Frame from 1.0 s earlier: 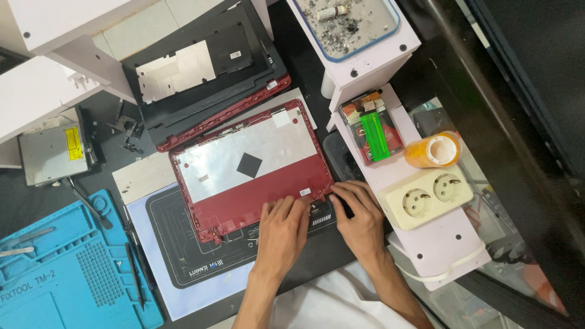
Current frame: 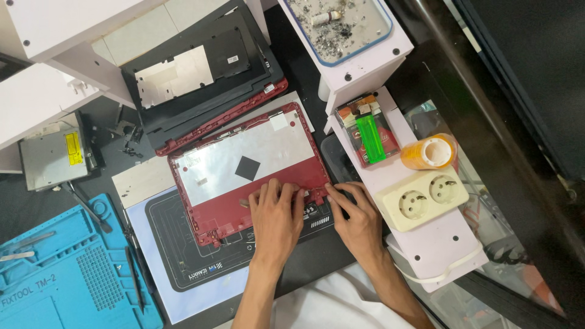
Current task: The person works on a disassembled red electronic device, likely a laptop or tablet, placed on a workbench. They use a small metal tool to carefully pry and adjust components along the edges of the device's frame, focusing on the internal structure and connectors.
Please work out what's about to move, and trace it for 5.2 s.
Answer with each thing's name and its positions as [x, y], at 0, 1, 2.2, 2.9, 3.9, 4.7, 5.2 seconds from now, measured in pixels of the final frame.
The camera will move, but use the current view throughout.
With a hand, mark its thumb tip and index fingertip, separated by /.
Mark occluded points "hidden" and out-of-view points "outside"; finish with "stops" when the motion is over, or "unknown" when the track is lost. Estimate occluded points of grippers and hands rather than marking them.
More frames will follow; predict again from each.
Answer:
thin display cable with metal connector: [245, 203] [251, 189] [268, 176] [262, 179] [263, 176] [261, 172] [258, 171]
left hand: [301, 192]/[297, 190] [310, 186]/[308, 182] [310, 196]/[314, 187] [305, 190]/[316, 184] [308, 191]/[317, 182] [308, 190]/[318, 187] [306, 188]/[311, 187]

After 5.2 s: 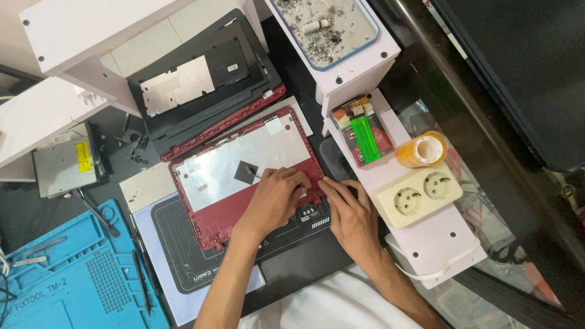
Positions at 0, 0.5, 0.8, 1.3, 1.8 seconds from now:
left hand: [301, 189]/[306, 188] [295, 201]/[307, 186] [293, 202]/[309, 188] [290, 197]/[306, 187] [292, 193]/[306, 184]

